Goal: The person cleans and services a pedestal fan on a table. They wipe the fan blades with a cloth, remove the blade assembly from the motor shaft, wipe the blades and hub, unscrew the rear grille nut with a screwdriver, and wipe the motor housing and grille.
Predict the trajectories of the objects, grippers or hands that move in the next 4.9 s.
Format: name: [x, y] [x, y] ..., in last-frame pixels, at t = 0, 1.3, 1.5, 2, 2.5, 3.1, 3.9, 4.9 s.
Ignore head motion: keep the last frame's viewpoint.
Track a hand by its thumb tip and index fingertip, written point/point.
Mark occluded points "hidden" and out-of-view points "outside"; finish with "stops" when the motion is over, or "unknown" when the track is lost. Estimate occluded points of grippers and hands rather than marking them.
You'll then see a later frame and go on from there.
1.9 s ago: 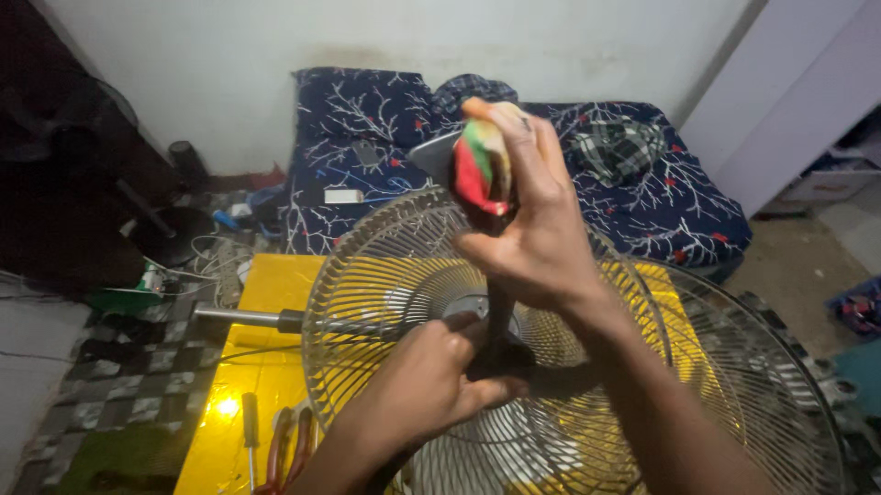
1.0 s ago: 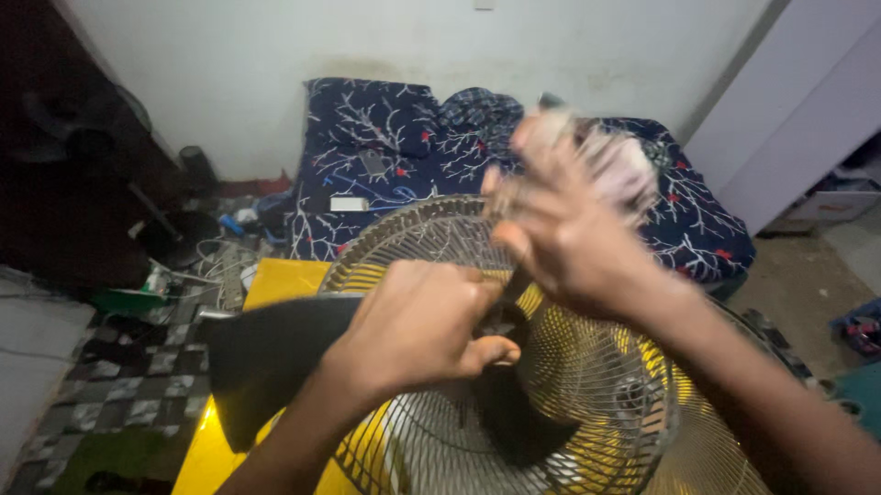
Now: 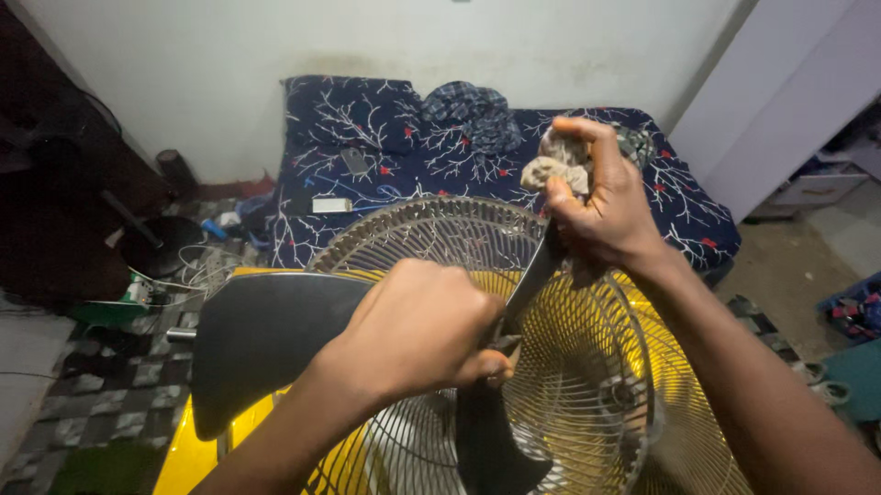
black three-blade fan propeller: [489, 344] [487, 359] [476, 354] [376, 366] [325, 363] outside [669, 378] [671, 393]
multicoloured cleaning cloth: [562, 168] [565, 197] [594, 171] [479, 381] outside outside outside [720, 450]
left hand: [500, 376]/[457, 336] [504, 396]/[476, 346] [489, 397]/[482, 341] [396, 410]/[370, 334] [301, 382]/[313, 335] outside [645, 419]/[619, 378] [627, 449]/[664, 415]
right hand: [553, 181]/[563, 125] [566, 167]/[567, 149] [651, 101]/[637, 102] [486, 339]/[476, 334] [833, 429]/[746, 394] outside [750, 482]/[726, 462] outside/[712, 445]

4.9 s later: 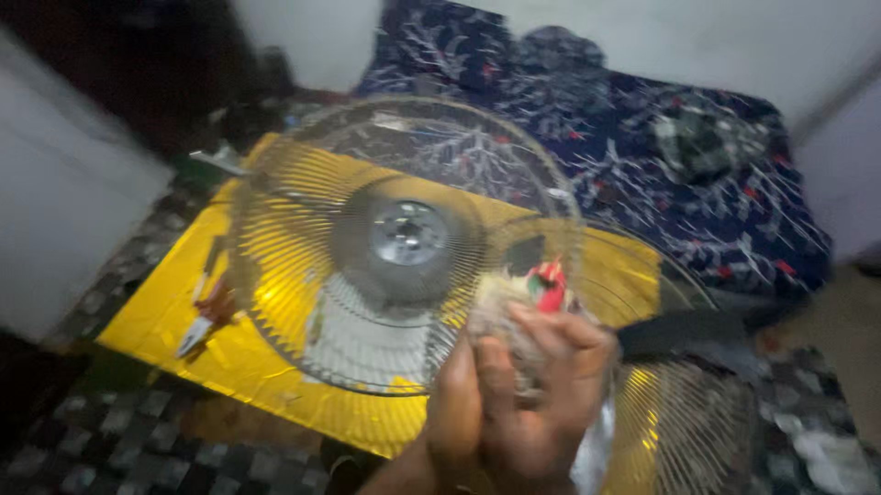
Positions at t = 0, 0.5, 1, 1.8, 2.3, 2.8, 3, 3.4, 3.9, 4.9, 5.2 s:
multicoloured cleaning cloth: [520, 313] [373, 298] [366, 278] [374, 257] [398, 303] [388, 280] [402, 284] [372, 259] [352, 222] [425, 274] [361, 259]
round black blade cap nut: hidden hidden [312, 279] [349, 280] [375, 280] [363, 265] [366, 275] [354, 242] [359, 238] [369, 229] [372, 247]
left hand: [477, 320]/[528, 309] [366, 298]/[398, 271] [337, 281]/[341, 257] [339, 240]/[365, 227] [360, 285]/[374, 264] [345, 269]/[369, 249] [345, 278]/[370, 258] [333, 238]/[361, 231] [334, 229]/[354, 218] [351, 241]/[374, 218] [362, 256]/[388, 249]
right hand: [489, 343]/[517, 309] [383, 318]/[390, 272] [382, 273]/[403, 248] [364, 270]/[375, 243] [423, 276]/[419, 263] [394, 258]/[402, 240] [398, 271]/[403, 253] [346, 274]/[372, 246] [332, 231]/[348, 205] [449, 265]/[463, 241] [374, 240]/[380, 237]

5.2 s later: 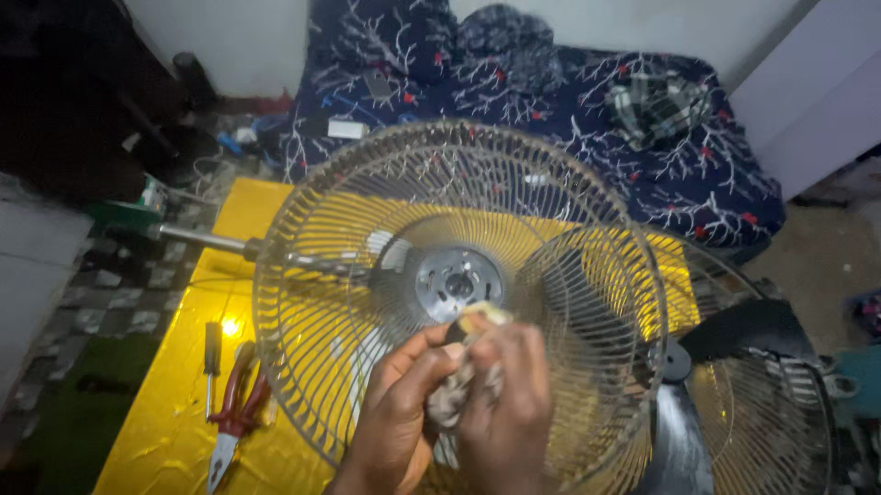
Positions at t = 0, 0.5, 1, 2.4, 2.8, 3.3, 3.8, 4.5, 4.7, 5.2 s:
multicoloured cleaning cloth: [465, 364] [461, 374] [493, 350] [485, 395] [506, 379] [572, 351] [455, 417] [501, 456] [561, 488] outside
round black blade cap nut: [457, 334] [447, 313] hidden hidden [469, 356] [441, 348] [439, 375] [436, 417] [455, 456] outside
left hand: [453, 352]/[472, 330] [443, 332]/[453, 314] [462, 362]/[481, 320] [454, 371]/[474, 358] [454, 350]/[470, 335] [422, 377]/[432, 323] [424, 370]/[448, 344] [434, 443]/[444, 388] [459, 483]/[464, 416] outside/[582, 491]
right hand: [482, 341]/[476, 328] [459, 383]/[472, 337] [500, 361]/[511, 317] [494, 418]/[490, 347] [500, 369]/[514, 339] [561, 392]/[549, 338] [459, 447]/[444, 412] [466, 494]/[498, 424] outside/[558, 463] outside/[613, 466]

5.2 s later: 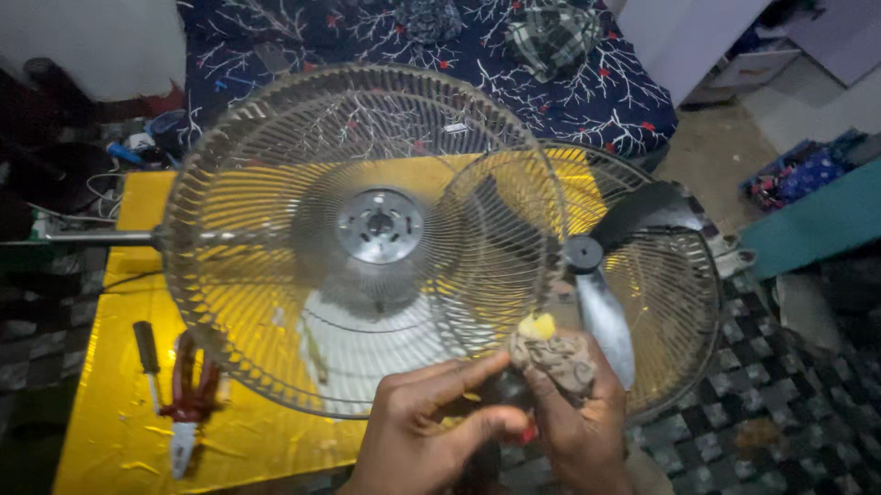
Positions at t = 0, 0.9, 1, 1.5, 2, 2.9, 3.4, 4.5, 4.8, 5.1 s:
multicoloured cleaning cloth: [551, 360] [672, 358] [675, 352] [611, 288] [476, 223] [109, 466] [117, 415] [86, 388] stops
round black blade cap nut: [507, 392] [556, 322] [548, 318] [529, 314] stops
black-handled screwdriver: [149, 363] [149, 363] [149, 363] [149, 363] [149, 363] [149, 363] [149, 363] [159, 334] [177, 330] [209, 322]
left hand: [507, 417]/[501, 350] [550, 305]/[545, 300] [542, 311]/[535, 301] [435, 461]/[433, 431] [188, 269]/[184, 245] [65, 464]/[46, 454] [127, 415]/[111, 364] [166, 336]/[142, 336] [53, 298]/[51, 289] [140, 338]/[147, 291]
right hand: [533, 370]/[540, 339] [681, 355]/[664, 340] [681, 348]/[660, 335] [643, 283]/[645, 265] [491, 210]/[501, 181] [218, 453]/[197, 407] [340, 392]/[353, 378] [191, 369]/[206, 360] [157, 421]/[174, 404] [218, 388]/[254, 326]

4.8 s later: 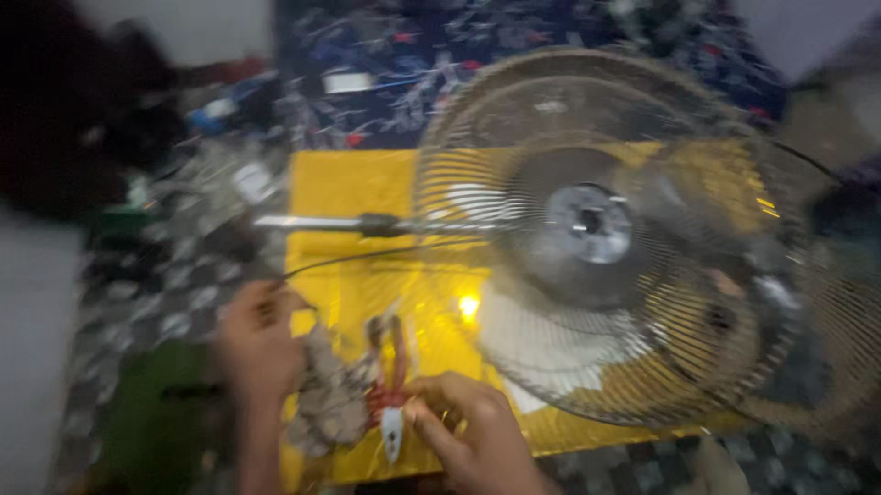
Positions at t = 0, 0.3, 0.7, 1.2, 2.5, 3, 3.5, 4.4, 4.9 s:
black-handled screwdriver: [402, 321] [517, 327] [736, 238] [699, 193] [683, 184] [681, 173] [666, 163] [685, 167] [675, 162]
left hand: [290, 286]/[282, 275] [499, 349]/[516, 305] [652, 240]/[664, 203] [580, 240]/[592, 209] [631, 211]/[643, 168] [692, 182]/[689, 156] [712, 168]/[654, 146] [739, 162]/[715, 141] [726, 174]/[689, 133]
right hand: [417, 413]/[418, 395] [538, 396]/[537, 331] [760, 236]/[739, 234] [700, 185]/[704, 186] [670, 198]/[674, 187] [659, 207]/[650, 179] [649, 204]/[636, 183] [663, 205]/[634, 180] [658, 197]/[635, 178]

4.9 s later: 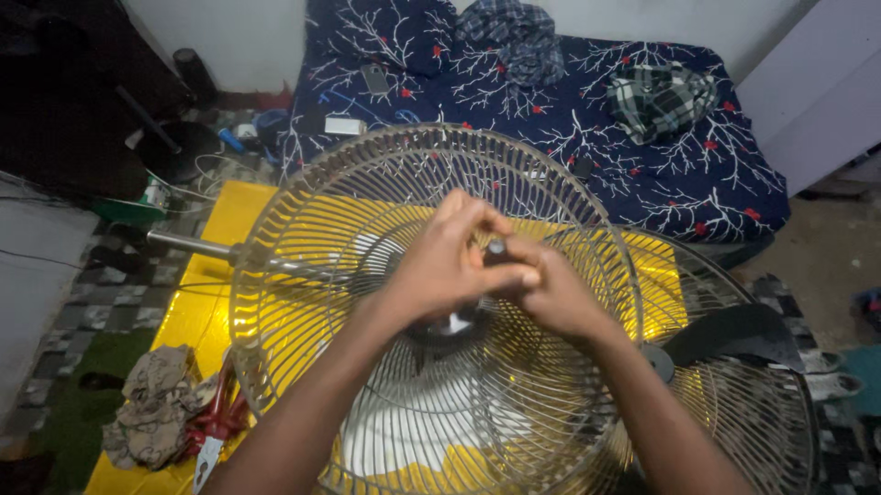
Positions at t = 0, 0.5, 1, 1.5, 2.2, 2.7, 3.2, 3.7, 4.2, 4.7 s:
black-handled screwdriver: [494, 253] [520, 256] [628, 299] [641, 304] [592, 301] [594, 308] [595, 309] [593, 308] [588, 308] [596, 309]
left hand: [525, 274]/[499, 227] [483, 262]/[503, 224] [474, 304]/[483, 284] [476, 304]/[487, 283] [470, 304]/[480, 275] [483, 300]/[494, 279] [483, 317]/[466, 294] [480, 311]/[461, 297] [477, 318]/[464, 291] [470, 312]/[466, 293]
right hand: [497, 284]/[483, 261] [510, 273]/[503, 258] [620, 308]/[611, 287] [636, 312]/[624, 290] [578, 310]/[571, 295] [581, 316]/[575, 300] stops

